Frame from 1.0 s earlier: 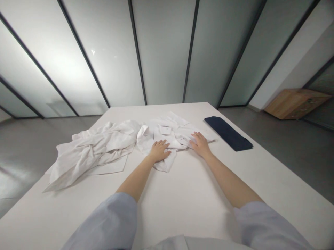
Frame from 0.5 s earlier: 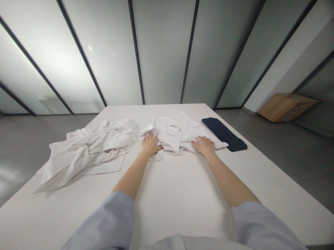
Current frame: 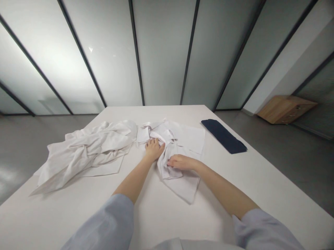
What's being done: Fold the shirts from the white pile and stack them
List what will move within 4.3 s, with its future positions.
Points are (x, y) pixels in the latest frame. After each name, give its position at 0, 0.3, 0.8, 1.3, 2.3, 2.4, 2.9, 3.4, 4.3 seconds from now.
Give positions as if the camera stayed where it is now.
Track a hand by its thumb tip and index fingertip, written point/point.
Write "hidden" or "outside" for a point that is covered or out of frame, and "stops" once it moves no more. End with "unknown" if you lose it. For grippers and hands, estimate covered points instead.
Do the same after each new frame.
white button-up shirt: (176, 149) (176, 153) (174, 153) (170, 153) (165, 153) (166, 153) (169, 152) (170, 156) (169, 166)
left hand: (163, 144)/(158, 140) (166, 151)/(163, 142) (150, 138)/(147, 134) (158, 146)/(152, 140) (120, 122)/(112, 117) (136, 125)/(133, 118) (155, 144)/(153, 137) (155, 151)/(153, 143) (156, 121)/(152, 119)
right hand: (168, 161)/(172, 168) (182, 144)/(180, 141) (191, 149)/(193, 151) (187, 151)/(190, 146) (179, 141)/(174, 142) (185, 132)/(180, 133) (217, 124)/(215, 122) (182, 146)/(184, 142) (178, 122)/(176, 120)

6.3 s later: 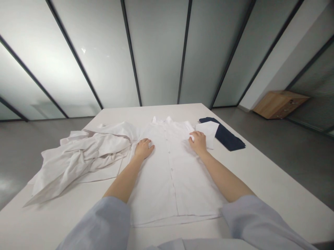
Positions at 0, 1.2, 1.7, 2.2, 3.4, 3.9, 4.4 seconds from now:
left hand: (153, 146)/(152, 141) (153, 146)/(151, 142) (151, 140)/(155, 143) unknown
right hand: (190, 139)/(189, 135) (209, 100)/(207, 101) (191, 132)/(189, 132) (200, 136)/(198, 134) (201, 136)/(198, 136) (195, 137)/(195, 138) (180, 136)/(183, 130)

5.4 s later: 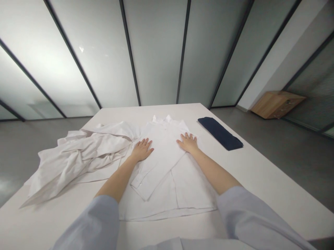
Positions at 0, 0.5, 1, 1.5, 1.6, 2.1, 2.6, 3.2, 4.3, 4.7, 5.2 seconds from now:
white button-up shirt: (167, 156) (167, 156) (166, 157) (166, 157) (167, 157) (167, 158) (167, 157) (166, 157) (165, 156) (166, 156) (167, 165)
left hand: (152, 148)/(151, 142) (149, 147)/(149, 143) (131, 139)/(128, 134) (133, 128)/(127, 120) (145, 133)/(144, 124) (157, 148)/(160, 143) (142, 144)/(146, 139) (138, 140)/(140, 135) (138, 138)/(140, 136) (154, 145)/(152, 139) (148, 138)/(146, 136)
right hand: (177, 140)/(181, 135) (183, 143)/(184, 139) (184, 144)/(184, 139) (184, 144)/(184, 139) (184, 144)/(184, 139) (186, 137)/(188, 132) (173, 135)/(175, 133) (205, 144)/(205, 134) (216, 142)/(215, 137) (182, 145)/(180, 138) (185, 146)/(186, 143)

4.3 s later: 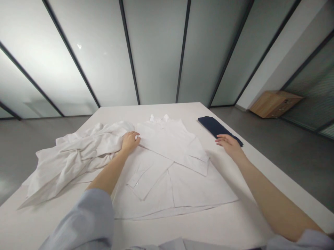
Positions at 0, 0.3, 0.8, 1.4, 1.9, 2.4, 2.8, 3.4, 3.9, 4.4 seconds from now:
white button-up shirt: (165, 156) (166, 156) (168, 165) (165, 164) (166, 163) (166, 163) (166, 162) (168, 177) stops
left hand: (139, 138)/(140, 136) (154, 145)/(152, 138) (148, 138)/(146, 135) (142, 125)/(141, 125) (145, 131)/(142, 127) (148, 140)/(143, 134) (154, 141)/(150, 134) (153, 150)/(149, 145) (155, 143)/(152, 137) (153, 132)/(152, 130)
right hand: (217, 142)/(215, 137) (182, 144)/(181, 138) (185, 146)/(186, 143) (188, 144)/(186, 142) (188, 144)/(186, 142) (186, 143)/(186, 139) (180, 139)/(181, 134) (182, 145)/(184, 143) (176, 142)/(177, 136) (178, 131)/(176, 131)

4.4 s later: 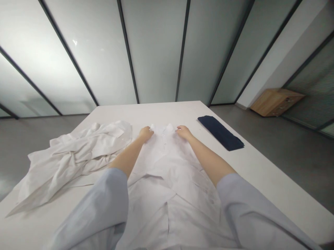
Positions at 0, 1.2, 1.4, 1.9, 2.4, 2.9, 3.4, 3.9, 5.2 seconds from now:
white button-up shirt: (166, 179) (166, 179) (166, 179) (166, 166) (164, 150) (164, 140) (165, 141) (163, 141) (164, 138)
left hand: (152, 132)/(150, 130) (157, 138)/(153, 131) (159, 140)/(153, 132) (164, 144)/(157, 136) (159, 139)/(155, 136) (160, 143)/(153, 136) (152, 154)/(150, 148) (151, 159)/(148, 150) (158, 171)/(158, 158)
right hand: (178, 131)/(176, 131) (169, 138)/(172, 132) (169, 138)/(172, 131) (171, 138)/(174, 130) (168, 143)/(171, 135) (172, 137)/(173, 131) (181, 155)/(181, 149) (181, 156)/(181, 149) (175, 166)/(173, 159)

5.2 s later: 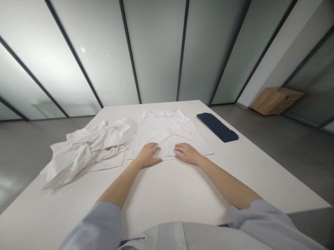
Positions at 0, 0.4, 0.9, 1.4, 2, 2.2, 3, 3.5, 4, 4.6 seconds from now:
white button-up shirt: (166, 132) (166, 131) (166, 132) (166, 132) (166, 131) (167, 130) (169, 138) (170, 142) stops
left hand: (161, 161)/(161, 149) (164, 161)/(167, 155) (167, 162)/(171, 156) (166, 161)/(166, 154) (155, 155)/(161, 149) (141, 152)/(149, 146) (130, 140)/(127, 144) (150, 127)/(148, 119) (160, 140)/(155, 133) (171, 146)/(165, 144)
right hand: (176, 156)/(174, 150) (173, 159)/(170, 151) (175, 152)/(172, 154) (174, 158)/(171, 154) (177, 154)/(173, 151) (190, 148)/(183, 143) (218, 135)/(214, 137) (188, 124)/(188, 118) (176, 140)/(178, 134) (173, 144)/(174, 142)

